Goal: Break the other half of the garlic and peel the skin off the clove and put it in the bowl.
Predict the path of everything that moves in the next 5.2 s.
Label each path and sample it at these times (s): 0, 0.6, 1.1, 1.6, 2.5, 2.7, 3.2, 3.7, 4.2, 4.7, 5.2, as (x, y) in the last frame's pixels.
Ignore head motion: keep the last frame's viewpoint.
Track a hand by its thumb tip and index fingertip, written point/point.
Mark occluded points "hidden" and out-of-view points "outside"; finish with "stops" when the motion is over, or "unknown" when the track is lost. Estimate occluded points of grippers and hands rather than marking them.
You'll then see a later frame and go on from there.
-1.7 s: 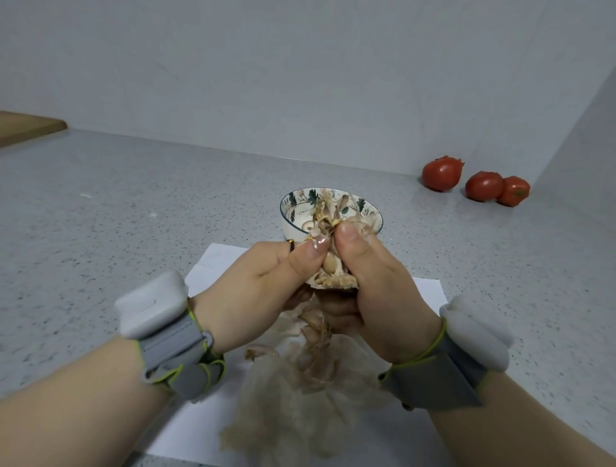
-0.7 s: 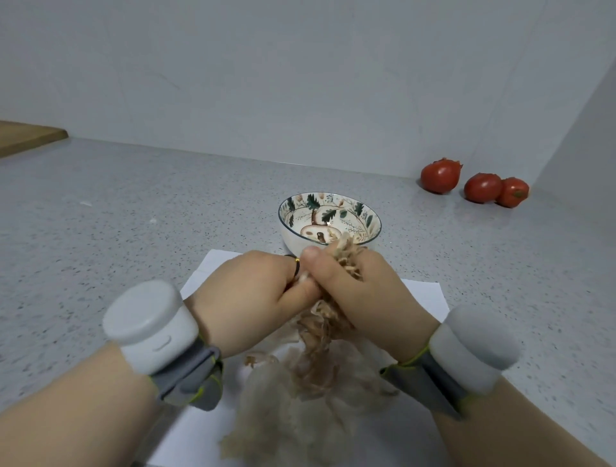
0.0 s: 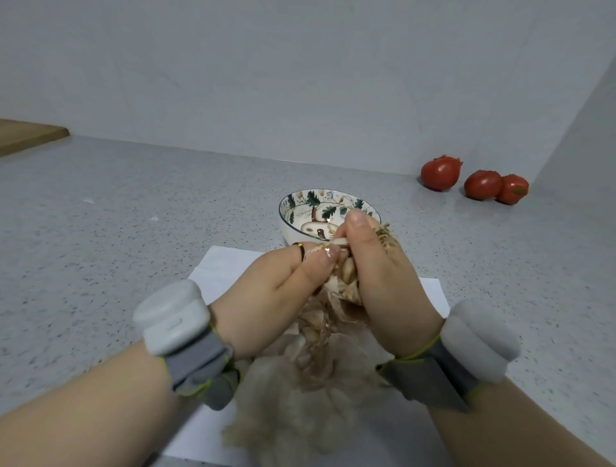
half garlic bulb: (346, 272) (369, 251) (396, 267) (406, 328) stops
small garlic clove: hidden (323, 267) (306, 252) (309, 269) (308, 267) (310, 265) (316, 263) (318, 271) (320, 264) (314, 262) (292, 227)
left hand: (333, 234)/(333, 291) (327, 267)/(345, 261) (325, 274)/(315, 242) (320, 282)/(321, 244) (318, 274)/(332, 261) (329, 275)/(333, 255) (326, 275)/(335, 258) (326, 286)/(332, 267) (330, 282)/(332, 260) (335, 277)/(345, 250) (308, 240)/(303, 219)
right hand: (340, 208)/(335, 254) (359, 221)/(346, 232) (361, 226)/(368, 260) (357, 313)/(355, 302) (307, 267)/(325, 274) (310, 262)/(325, 272) (320, 265)/(311, 276) (322, 276)/(315, 287) (321, 268)/(320, 281) (320, 266)/(323, 275) (334, 258)/(343, 280)

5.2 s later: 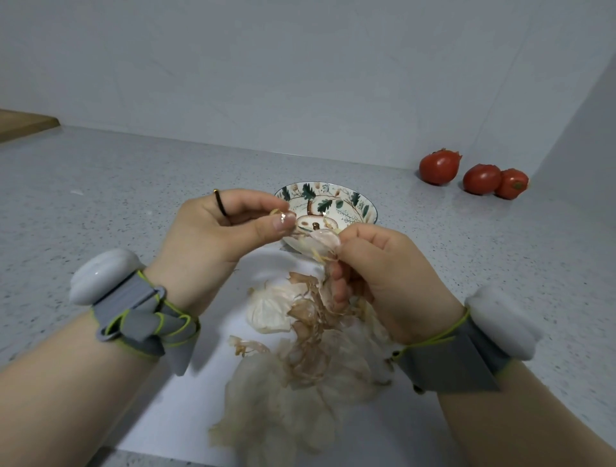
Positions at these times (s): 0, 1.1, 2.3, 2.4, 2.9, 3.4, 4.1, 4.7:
small garlic clove: (283, 219) hidden (291, 228) (293, 227) (302, 250) (306, 238) (310, 244) (276, 204)
left hand: (299, 233)/(294, 211) (317, 267)/(294, 258) (286, 238)/(295, 211) (286, 234)/(296, 213) (310, 242)/(307, 259) (307, 254)/(312, 248) (312, 260)/(308, 241) (274, 209)/(271, 195)
right hand: (328, 252)/(336, 275) (283, 277)/(290, 274) (339, 231)/(332, 222) (317, 254)/(303, 260) (290, 267)/(286, 241) (303, 259)/(305, 252) (298, 262)/(298, 231) (314, 266)/(307, 267)

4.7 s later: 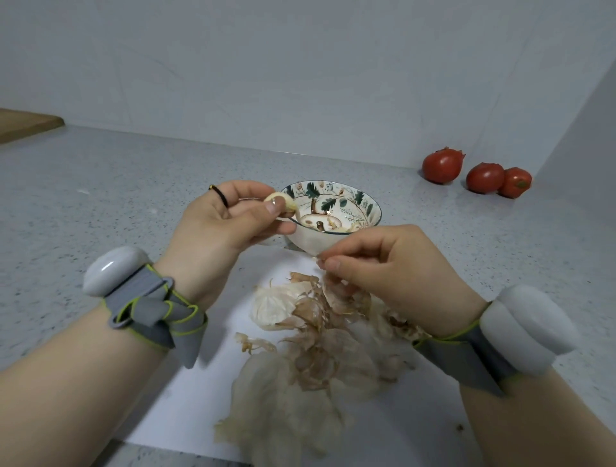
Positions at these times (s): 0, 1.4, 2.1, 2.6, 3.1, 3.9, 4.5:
half garlic bulb: (398, 324) (398, 324) (397, 271) (355, 244) (345, 239) (344, 238) (332, 232)
left hand: (281, 207)/(277, 194) (324, 233)/(335, 234) (372, 255)/(366, 249) (357, 254)/(356, 233) (338, 239)/(355, 239) (335, 243)/(352, 236) (326, 228)/(336, 225)
right hand: (320, 264)/(313, 265) (384, 261)/(381, 258) (384, 235)/(388, 240) (369, 204)/(350, 206) (325, 241)/(337, 237) (321, 237)/(323, 226) (348, 237)/(340, 226)

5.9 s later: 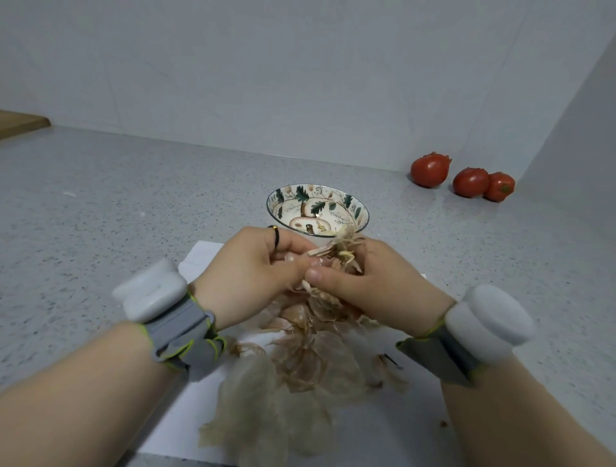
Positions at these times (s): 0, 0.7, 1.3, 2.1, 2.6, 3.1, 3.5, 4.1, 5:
half garlic bulb: (335, 262) (326, 276) (307, 248) (249, 266) (245, 285) stops
plump garlic clove: hidden hidden hidden (326, 256) (313, 244) (300, 243) (306, 247) (296, 229) (309, 248)
left hand: (319, 255)/(325, 255) (349, 278)/(320, 295) (318, 216)/(333, 287) (266, 266)/(253, 261) (316, 263)/(335, 204) (317, 260)/(319, 247) (317, 264)/(321, 251) (300, 244)/(314, 228) (329, 259)/(324, 238)
right hand: (294, 271)/(300, 265) (292, 303)/(310, 270) (325, 223)/(334, 241) (308, 277)/(312, 241) (308, 259)/(305, 236) (305, 248)/(303, 239) (308, 246)/(314, 257) (339, 223)/(327, 236) (307, 259)/(308, 255)

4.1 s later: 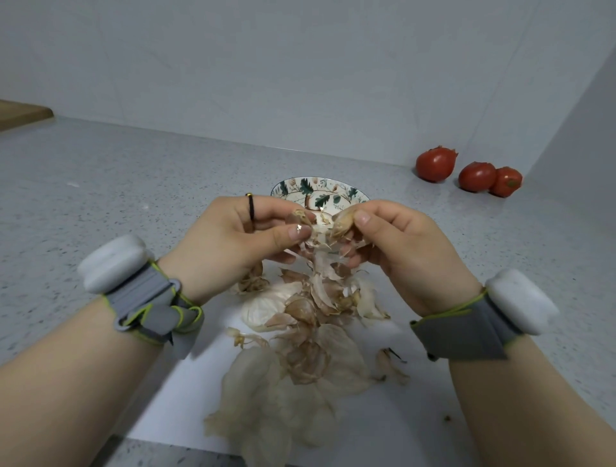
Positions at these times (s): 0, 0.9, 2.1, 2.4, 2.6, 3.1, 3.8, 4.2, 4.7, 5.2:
plump garlic clove: (302, 221) (315, 239) (320, 252) (323, 245) (319, 241) (318, 229) (284, 195) (321, 230) stops
brown-skinned garlic clove: (344, 223) hidden hidden hidden hidden hidden hidden hidden (392, 304) (392, 304)
left hand: (306, 236)/(321, 220) (335, 251)/(330, 230) (328, 256)/(349, 202) (335, 264)/(355, 224) (339, 249)/(332, 210) (324, 242)/(328, 222) (280, 184)/(296, 189) (325, 235)/(336, 229) (328, 253)/(334, 234) (340, 251)/(342, 244)
right hand: (345, 216)/(333, 228) (313, 252)/(314, 248) (326, 256)/(327, 267) (325, 248)/(327, 264) (328, 241)/(331, 254) (322, 239)/(322, 250) (342, 252)/(347, 273) (310, 248)/(322, 241) (325, 245)/(323, 241) (324, 229)/(324, 242)

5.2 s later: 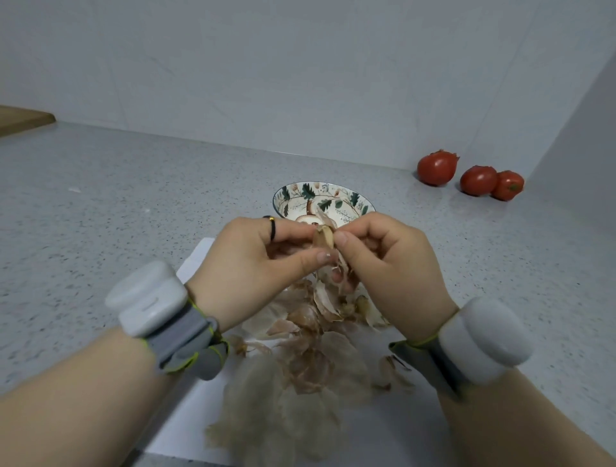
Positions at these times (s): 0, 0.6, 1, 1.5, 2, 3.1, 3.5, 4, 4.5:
plump garlic clove: (325, 238) (327, 241) (330, 241) (319, 224) (301, 206) (340, 222) (367, 209) (318, 224) hidden
brown-skinned garlic clove: (397, 313) (397, 313) (397, 313) (397, 313) (397, 313) (397, 313) (397, 313) (391, 275) (385, 240)
left hand: (344, 260)/(346, 252) (326, 252)/(333, 218) (350, 256)/(350, 224) (336, 249)/(323, 217) (295, 199)/(309, 191) (320, 230)/(331, 214) (305, 215)/(320, 209) (306, 224)/(324, 218) (320, 228)/(328, 220)
right hand: (327, 236)/(327, 249) (340, 226)/(339, 240) (344, 225)/(343, 239) (377, 218)/(380, 234) (338, 280)/(366, 302) (334, 229)/(331, 218) (366, 214)/(364, 196) (371, 310)/(384, 299) (373, 250)/(377, 238)

